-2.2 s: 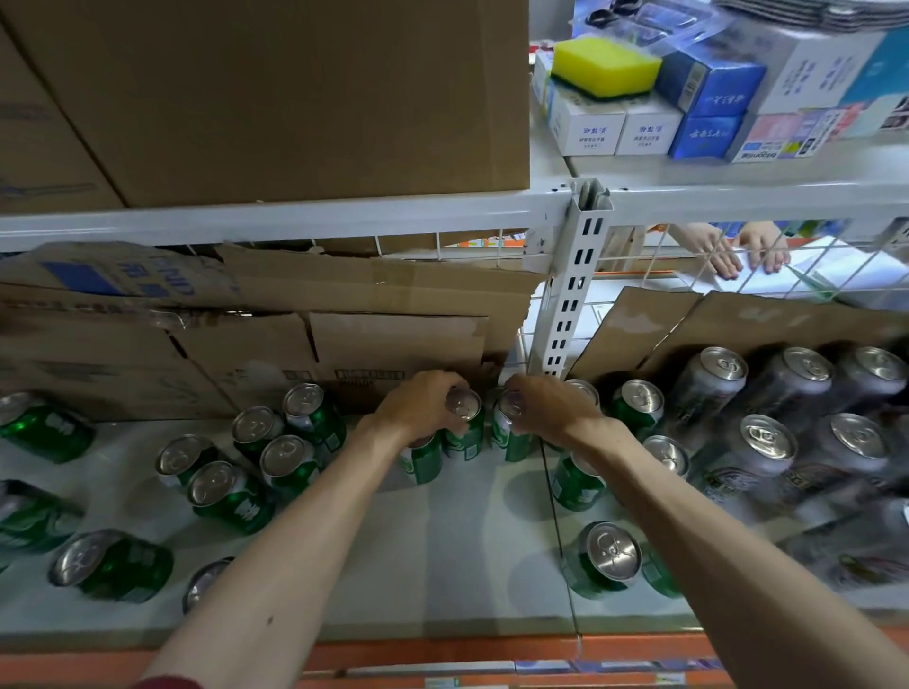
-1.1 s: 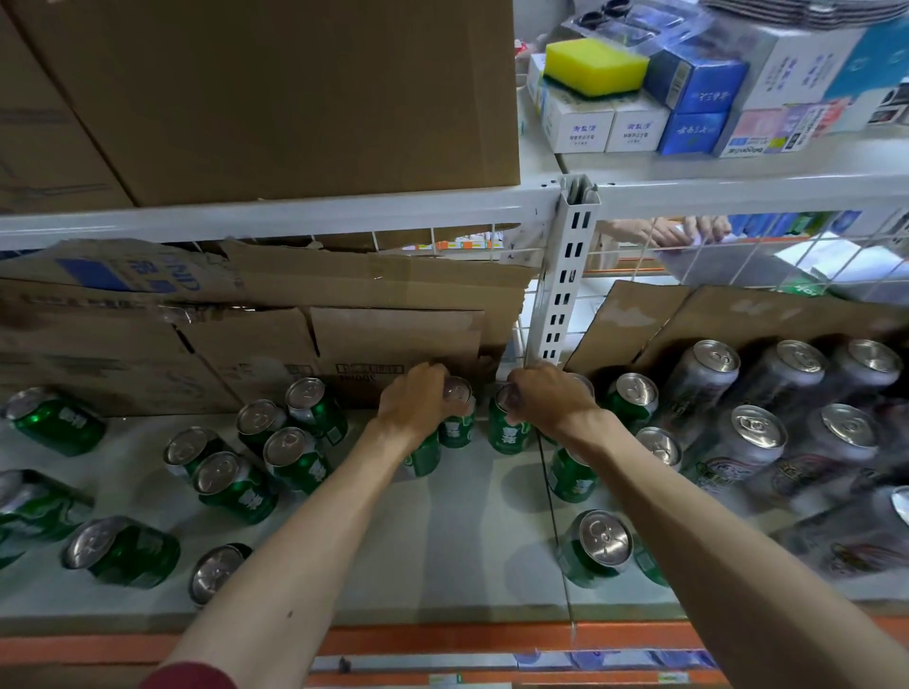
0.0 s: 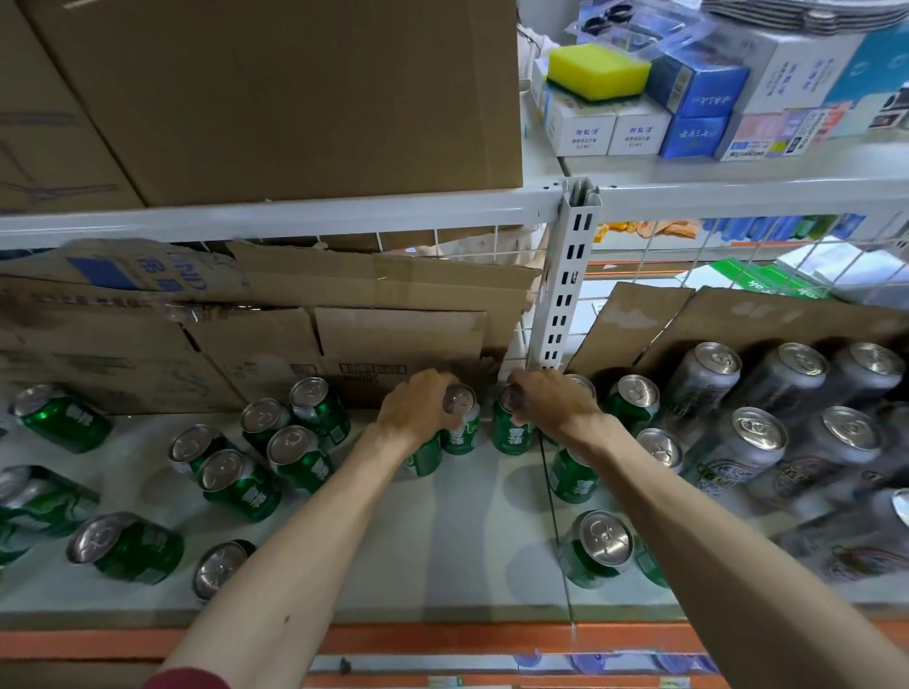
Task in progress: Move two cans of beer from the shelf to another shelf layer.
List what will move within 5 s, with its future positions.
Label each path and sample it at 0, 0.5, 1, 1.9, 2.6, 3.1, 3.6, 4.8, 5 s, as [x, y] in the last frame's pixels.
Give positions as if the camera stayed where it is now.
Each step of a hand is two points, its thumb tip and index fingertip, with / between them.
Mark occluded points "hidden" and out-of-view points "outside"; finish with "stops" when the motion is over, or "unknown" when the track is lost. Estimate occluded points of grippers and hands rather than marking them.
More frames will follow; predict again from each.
green beer can: [422, 455] [422, 455] [401, 452] [526, 511] [509, 494] [516, 488] [519, 486] [517, 480] [516, 479]
green beer can: [300, 457] [300, 457] [298, 468] [427, 499] [444, 483] [451, 486] [453, 487] [452, 480] [453, 480]
left hand: [465, 423]/[456, 384] [350, 414]/[341, 394] [293, 474]/[289, 427] [422, 499]/[432, 460] [443, 483]/[445, 446] [447, 493]/[462, 449] [457, 490]/[454, 446] stops
right hand: [519, 413]/[516, 394] [434, 409]/[431, 370] [406, 444]/[399, 411] [531, 499]/[531, 475] [516, 483]/[518, 465] [518, 480]/[526, 457] [529, 460]/[527, 458] [518, 470]/[529, 455] [520, 471]/[527, 457]

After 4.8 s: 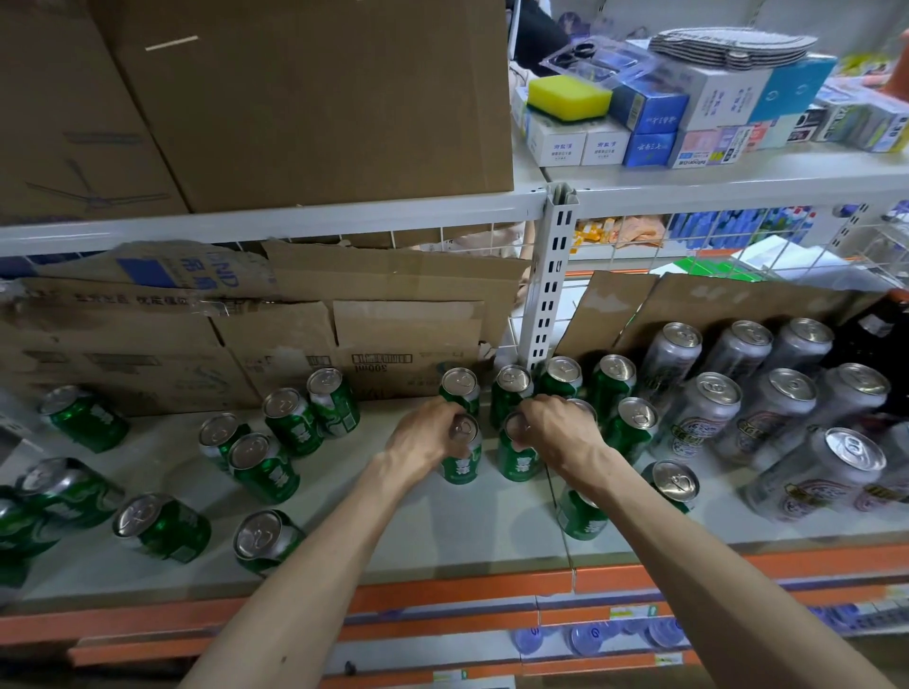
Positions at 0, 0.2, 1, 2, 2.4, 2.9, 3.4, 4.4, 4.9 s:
green beer can: [162, 527] [162, 527] [162, 527] [266, 503] [409, 509] [452, 510] [464, 514] stops
green beer can: [268, 541] [268, 541] [268, 541] [316, 526] [494, 510] [529, 509] stops
left hand: [467, 450]/[463, 422] [468, 452]/[463, 420] [242, 451]/[235, 430] [272, 503]/[259, 473] [419, 507]/[401, 485] [469, 505]/[442, 480] [485, 515]/[456, 488] [453, 534]/[453, 475] [468, 532]/[465, 474]
right hand: [518, 436]/[527, 423] [520, 436]/[525, 425] [313, 498]/[313, 432] [316, 543]/[327, 492] [484, 521]/[502, 482] [520, 518]/[538, 474] [526, 524]/[529, 480] [535, 519]/[532, 474] [534, 521]/[534, 487]

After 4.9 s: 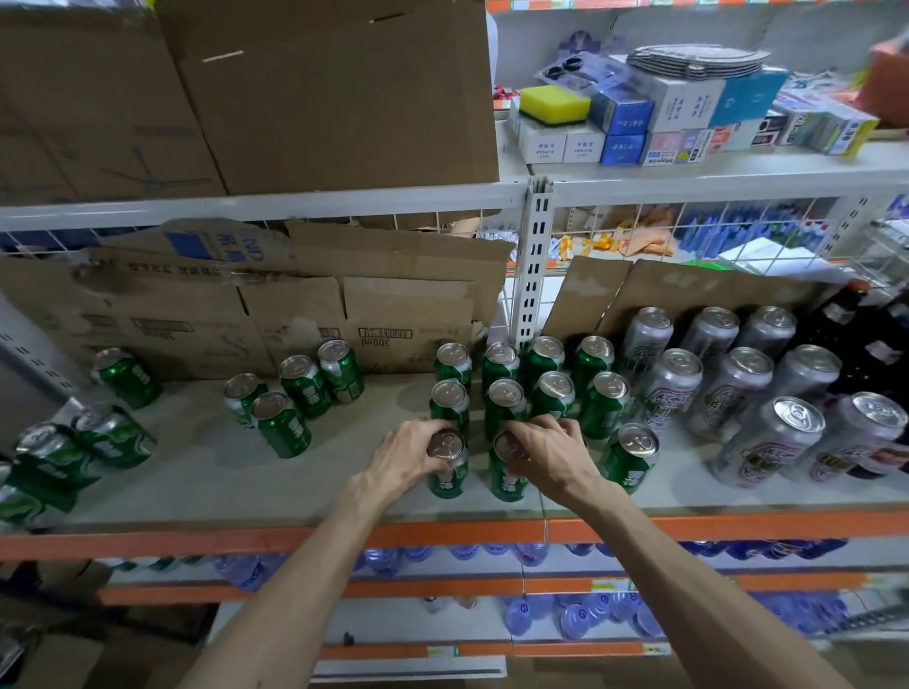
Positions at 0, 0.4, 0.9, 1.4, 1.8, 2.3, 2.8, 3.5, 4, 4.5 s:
green beer can: [507, 466] [509, 466] [509, 470] [492, 453] stops
green beer can: [305, 385] [305, 385] [305, 385] [305, 385] [305, 385] [305, 385] [310, 382] [349, 375] stops
green beer can: [341, 371] [341, 371] [341, 371] [341, 371] [341, 371] [341, 371] [337, 368] [402, 366] [389, 372] [391, 372]
left hand: [451, 475]/[451, 428] [452, 479]/[449, 425] [454, 483]/[439, 412] [256, 443]/[253, 428] [165, 427]/[169, 401] [244, 384]/[248, 366] [311, 383]/[299, 362] [350, 373]/[349, 356] stops
right hand: [510, 469]/[511, 441] [513, 470]/[514, 445] [503, 467]/[510, 422] [358, 427]/[374, 386] [266, 427]/[274, 385] [307, 405]/[330, 375] [318, 364]/[334, 337] [386, 350]/[413, 341] [376, 365]/[399, 344] [374, 367]/[401, 342]

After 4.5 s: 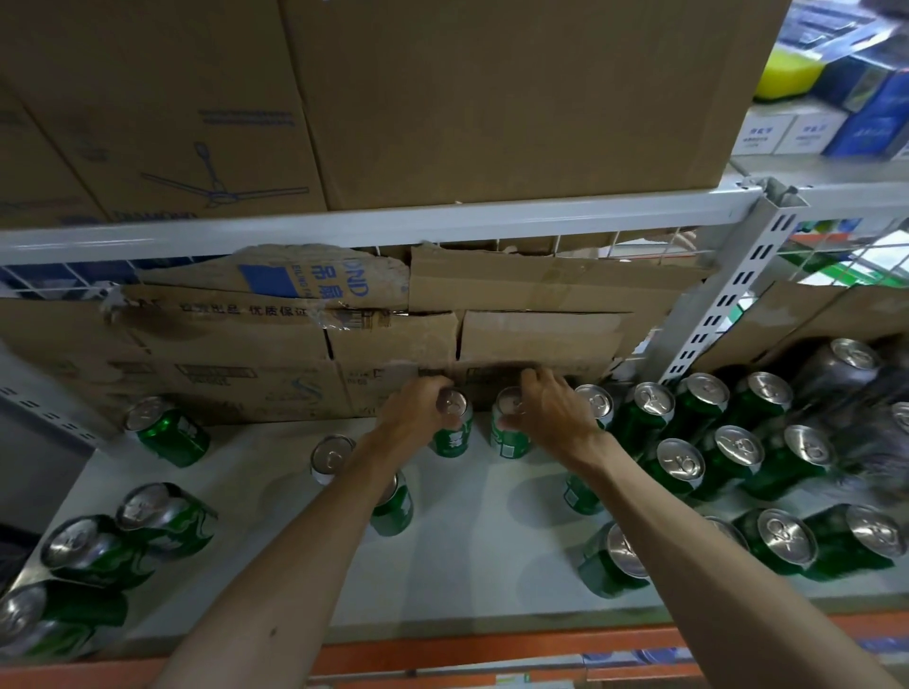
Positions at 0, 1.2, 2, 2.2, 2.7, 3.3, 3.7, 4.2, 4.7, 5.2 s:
green beer can: [452, 423] [459, 426] [458, 429] [451, 431] [472, 486] stops
green beer can: [334, 459] [334, 459] [334, 459] [334, 459] [342, 475] [318, 505] [478, 469] [465, 474] [468, 483] [465, 482]
green beer can: [392, 506] [392, 506] [392, 506] [392, 506] [386, 499] [399, 507] [555, 475] [521, 470] [528, 485] [528, 483]
left hand: [462, 427]/[454, 393] [455, 424]/[454, 383] [465, 413]/[462, 379] [465, 415]/[462, 374] [345, 449]/[353, 432] [328, 495]/[325, 450] [492, 469]/[488, 424] [481, 470]/[481, 436] [479, 500]/[479, 457] [475, 487]/[465, 452]
right hand: [497, 422]/[524, 386] [526, 418]/[515, 385] [526, 419]/[512, 388] [524, 418]/[511, 379] [370, 511]/[381, 456] [391, 510]/[403, 475] [547, 473]/[567, 441] [520, 461]/[529, 429] [527, 483]/[537, 448] [531, 477]/[542, 448]

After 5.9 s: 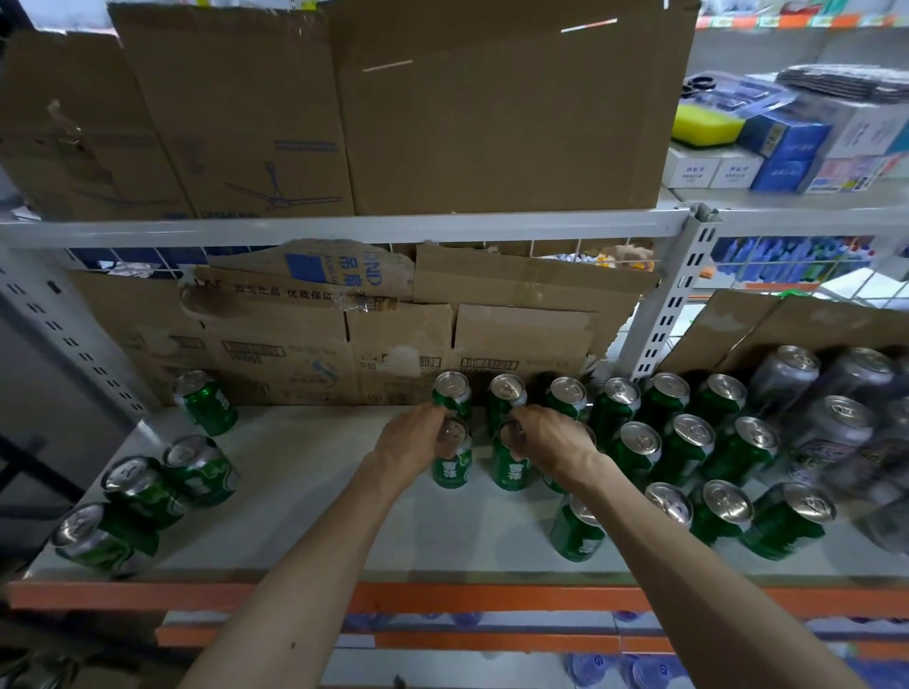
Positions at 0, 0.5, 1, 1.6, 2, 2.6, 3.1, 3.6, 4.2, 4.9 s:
green beer can: [104, 538] [104, 538] [104, 538] [104, 538] [104, 538] [83, 541] [92, 544] [314, 499] [435, 509] [444, 523]
green beer can: [200, 469] [200, 469] [200, 469] [200, 469] [200, 469] [196, 468] [220, 477] [437, 490] [533, 504] [513, 514]
left hand: [459, 453]/[457, 425] [451, 454]/[455, 426] [451, 449]/[447, 431] [393, 447]/[383, 399] [107, 496]/[77, 474] [68, 563]/[79, 511] [95, 550]/[104, 504] [338, 497]/[342, 458] [451, 499]/[447, 460] [467, 522]/[446, 481]
right hand: [517, 438]/[515, 430] [517, 447]/[516, 431] [512, 441]/[515, 431] [458, 436]/[466, 393] [214, 488]/[250, 433] [171, 481]/[199, 445] [195, 486]/[225, 452] [421, 500]/[454, 459] [530, 512]/[548, 473] [510, 528]/[529, 485]

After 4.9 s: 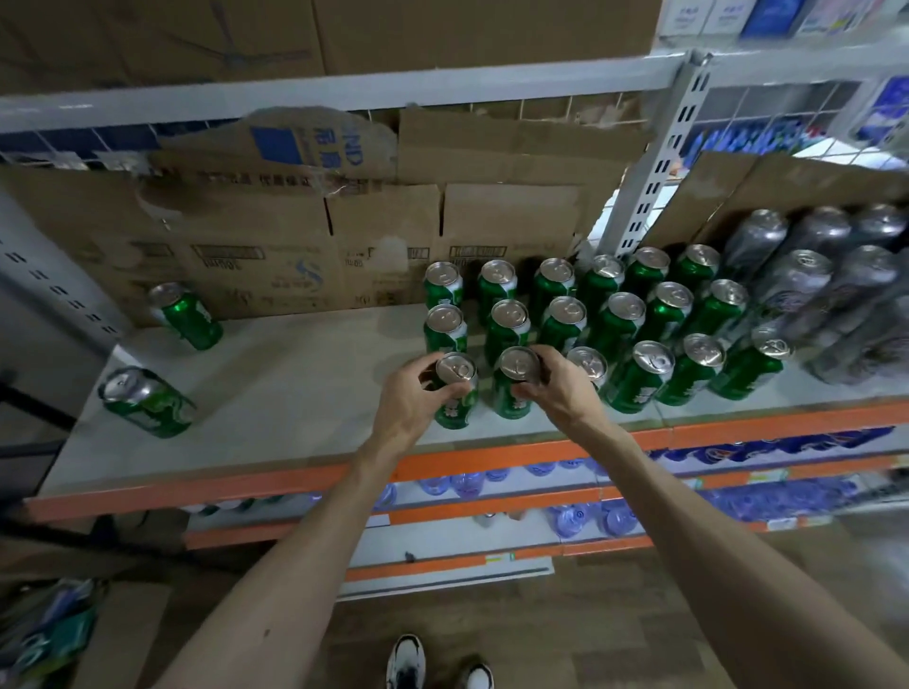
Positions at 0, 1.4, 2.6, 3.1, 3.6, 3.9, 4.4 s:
green beer can: [454, 391] [451, 390] [429, 384] stops
green beer can: [514, 382] [515, 386] [467, 378] stops
green beer can: [146, 402] [146, 402] [146, 402] [145, 399] [151, 373] [245, 320] [345, 328]
green beer can: [186, 315] [186, 315] [186, 315] [187, 316] [220, 319] [335, 294] [400, 284]
left hand: [475, 389]/[450, 359] [456, 402]/[457, 360] [105, 400]/[87, 363] [133, 420]/[137, 366] [150, 381]/[147, 343] [244, 325]/[242, 298] [353, 335]/[353, 303]
right hand: [514, 392]/[527, 356] [522, 396]/[523, 356] [177, 338]/[207, 304] [154, 327]/[180, 296] [183, 316]/[213, 294] [309, 284]/[332, 268] [389, 276]/[404, 267]

